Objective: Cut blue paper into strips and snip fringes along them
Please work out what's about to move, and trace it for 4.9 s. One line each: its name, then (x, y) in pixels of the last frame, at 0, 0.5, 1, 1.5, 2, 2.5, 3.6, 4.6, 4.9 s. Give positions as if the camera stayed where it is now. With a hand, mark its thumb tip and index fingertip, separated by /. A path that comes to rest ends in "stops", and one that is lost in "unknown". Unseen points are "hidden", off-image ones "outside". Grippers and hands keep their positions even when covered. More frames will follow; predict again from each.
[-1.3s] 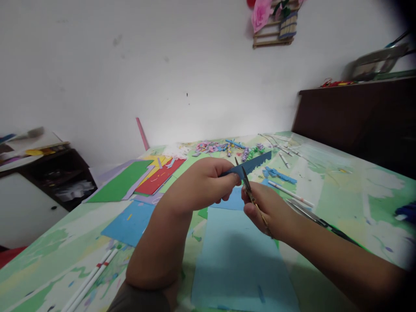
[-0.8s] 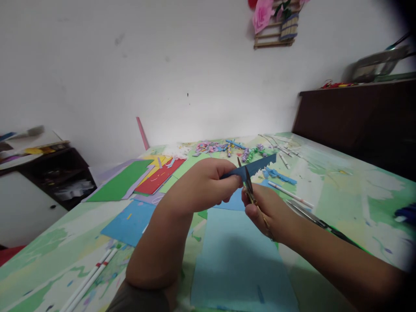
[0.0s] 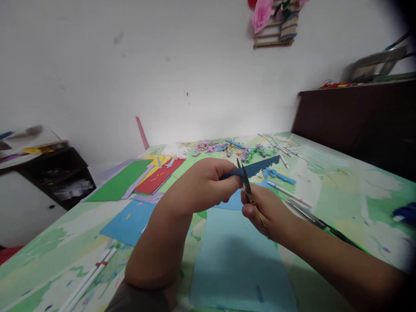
blue paper strip: (252, 168) (250, 165) (249, 167) (251, 161) (264, 151) (263, 154) (259, 162) (265, 165) (265, 162)
gold-handled scissors: (249, 191) (248, 193) (247, 192) (252, 186) (262, 174) (259, 179) (260, 187) stops
left hand: (236, 183)/(234, 195) (236, 181)/(231, 195) (238, 181)/(231, 198) (240, 171)/(237, 179) (259, 158)/(252, 168) (246, 158)/(243, 181) (245, 166)/(245, 190) (246, 168)/(252, 184) (246, 167)/(249, 186)
right hand: (245, 210)/(247, 208) (243, 212)/(247, 207) (242, 209)/(246, 209) (247, 197)/(247, 203) (256, 186)/(247, 195) (254, 190)/(249, 197) (261, 205)/(241, 198) (256, 208)/(236, 196) (256, 209)/(238, 197)

